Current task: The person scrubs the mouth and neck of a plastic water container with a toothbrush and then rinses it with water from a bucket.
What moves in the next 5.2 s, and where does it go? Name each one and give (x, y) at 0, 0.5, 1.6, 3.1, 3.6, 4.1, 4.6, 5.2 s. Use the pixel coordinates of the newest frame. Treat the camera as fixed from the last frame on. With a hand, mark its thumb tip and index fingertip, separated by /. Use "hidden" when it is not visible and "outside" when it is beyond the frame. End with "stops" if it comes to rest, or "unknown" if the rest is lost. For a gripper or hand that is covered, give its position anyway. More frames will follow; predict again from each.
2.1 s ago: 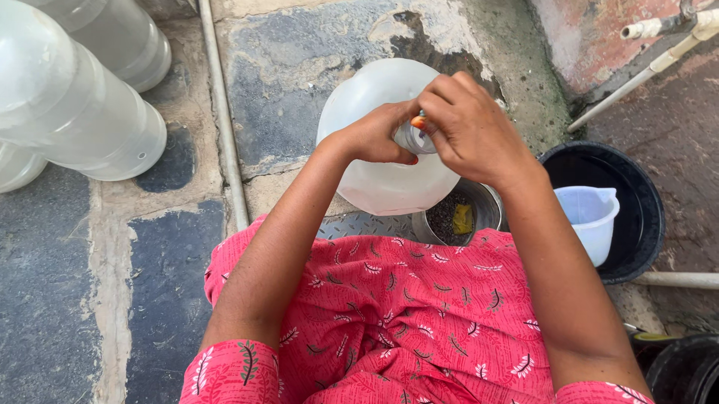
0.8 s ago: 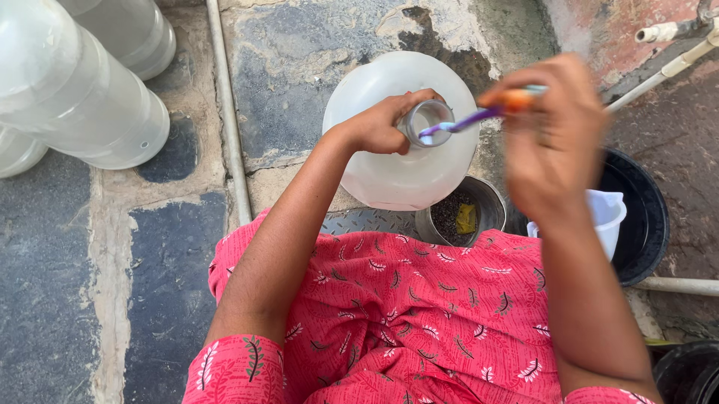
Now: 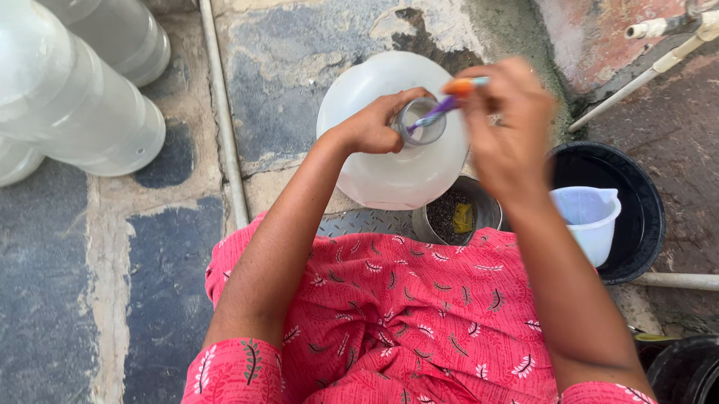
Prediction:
purple and teal toothbrush: (445, 105) (444, 105) (472, 111) (471, 109) (477, 110) (469, 105) (457, 111) (428, 120)
left hand: (396, 146)/(433, 101) (396, 144)/(433, 100) (395, 143)/(433, 105) (415, 149)/(430, 97) (416, 150)/(431, 96) (415, 151)/(431, 95) (409, 152)/(427, 96) (404, 149)/(431, 95)
right hand: (458, 87)/(451, 89) (458, 84)/(449, 89) (486, 95)/(478, 99) (490, 99)/(481, 95) (496, 103)/(488, 99) (490, 87)/(476, 98) (471, 99)/(465, 99) (449, 108)/(441, 98)

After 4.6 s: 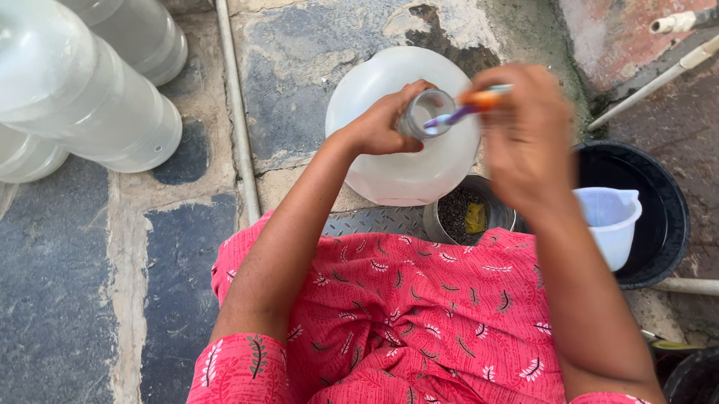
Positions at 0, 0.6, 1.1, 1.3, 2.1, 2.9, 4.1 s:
purple and teal toothbrush: (463, 110) (434, 118) (443, 115) (436, 105) (456, 107) (431, 111) (428, 110)
left hand: (416, 150)/(435, 95) (411, 148)/(439, 93) (415, 141)/(430, 84) (439, 134)/(426, 74) (422, 152)/(437, 97) (420, 145)/(429, 94) (418, 146)/(427, 97)
right hand: (478, 98)/(471, 98) (456, 107)/(447, 97) (462, 103)/(455, 97) (439, 95)/(440, 94) (468, 92)/(460, 92) (446, 95)/(440, 88) (433, 94)/(427, 88)

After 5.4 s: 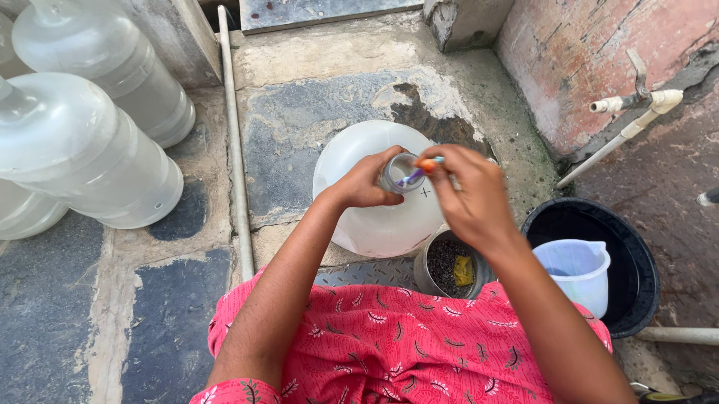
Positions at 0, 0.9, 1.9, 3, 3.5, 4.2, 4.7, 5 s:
purple and teal toothbrush: (417, 174) (421, 170) (427, 167) (442, 162) (452, 157) (434, 152) (440, 151) (431, 151)
left hand: (399, 203)/(408, 162) (413, 194)/(411, 144) (409, 202)/(415, 156) stops
right hand: (428, 166)/(422, 162) (428, 162)/(425, 162) (441, 153)/(436, 160) (458, 148)/(449, 149) (470, 142)/(457, 148) (457, 130)/(445, 140) (458, 134)/(450, 142) (443, 130)/(436, 139)

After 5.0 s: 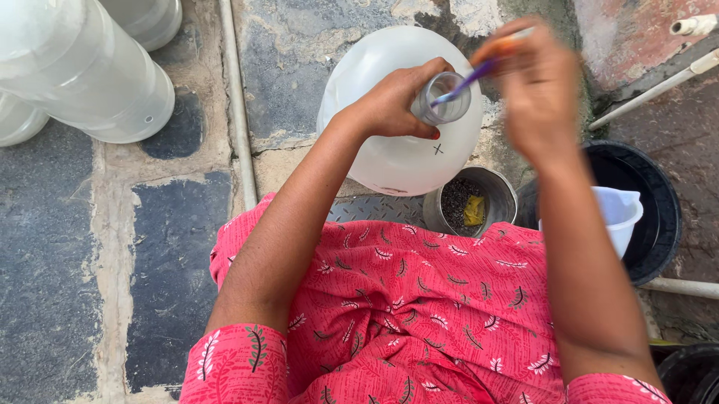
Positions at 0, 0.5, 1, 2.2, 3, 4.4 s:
purple and teal toothbrush: (480, 71) (465, 82) (453, 91) (454, 97) (497, 99) (464, 73)
large translucent plastic water container: (400, 110) (401, 111) (401, 111) (406, 111) (410, 111) (414, 105)
left hand: (434, 140)/(450, 78) (432, 142)/(448, 82) (430, 143)/(453, 79) (426, 142)/(446, 88) (421, 142)/(449, 92) (442, 124)/(445, 60)
right hand: (503, 42)/(488, 55) (482, 53)/(470, 63) (466, 68)/(457, 74) (465, 78)/(457, 83) (519, 94)/(509, 90) (487, 56)/(468, 61)

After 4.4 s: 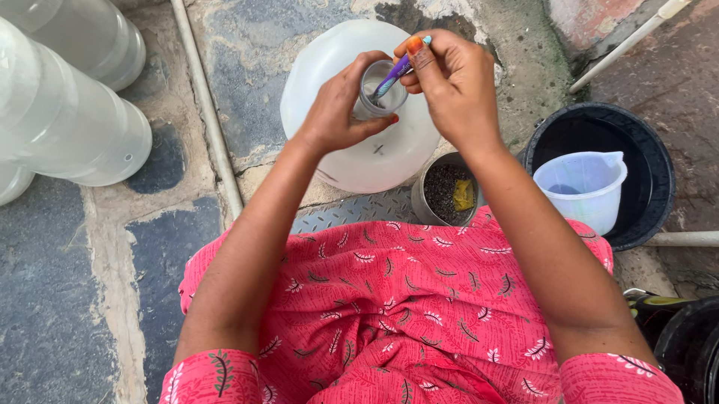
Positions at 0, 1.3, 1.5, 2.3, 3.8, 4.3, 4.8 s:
purple and teal toothbrush: (399, 68) (396, 87) (444, 67) (389, 109) (409, 95) (396, 106) (400, 105)
left hand: (395, 121)/(383, 57) (387, 141)/(399, 75) (384, 140)/(399, 76) (386, 148)/(402, 84) (380, 140)/(400, 78) (379, 140)/(399, 80) (389, 138)/(396, 75)
right hand: (416, 47)/(401, 55) (404, 63)/(399, 74) (469, 36)/(455, 54) (391, 96)/(394, 90) (433, 83)/(422, 84) (418, 98)/(411, 92) (419, 99)/(416, 95)

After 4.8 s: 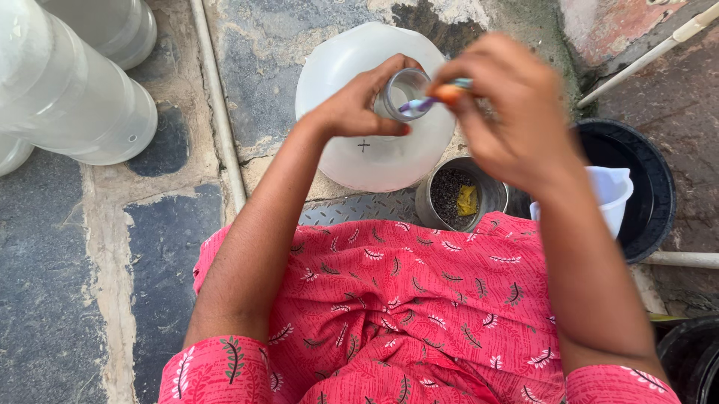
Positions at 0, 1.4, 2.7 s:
purple and teal toothbrush: (430, 100) (453, 79) (460, 79)
left hand: (407, 134)/(420, 72) (400, 122)/(414, 54) (401, 120)/(409, 54)
right hand: (451, 96)/(448, 91) (467, 66)/(466, 68) (485, 67)/(473, 67)

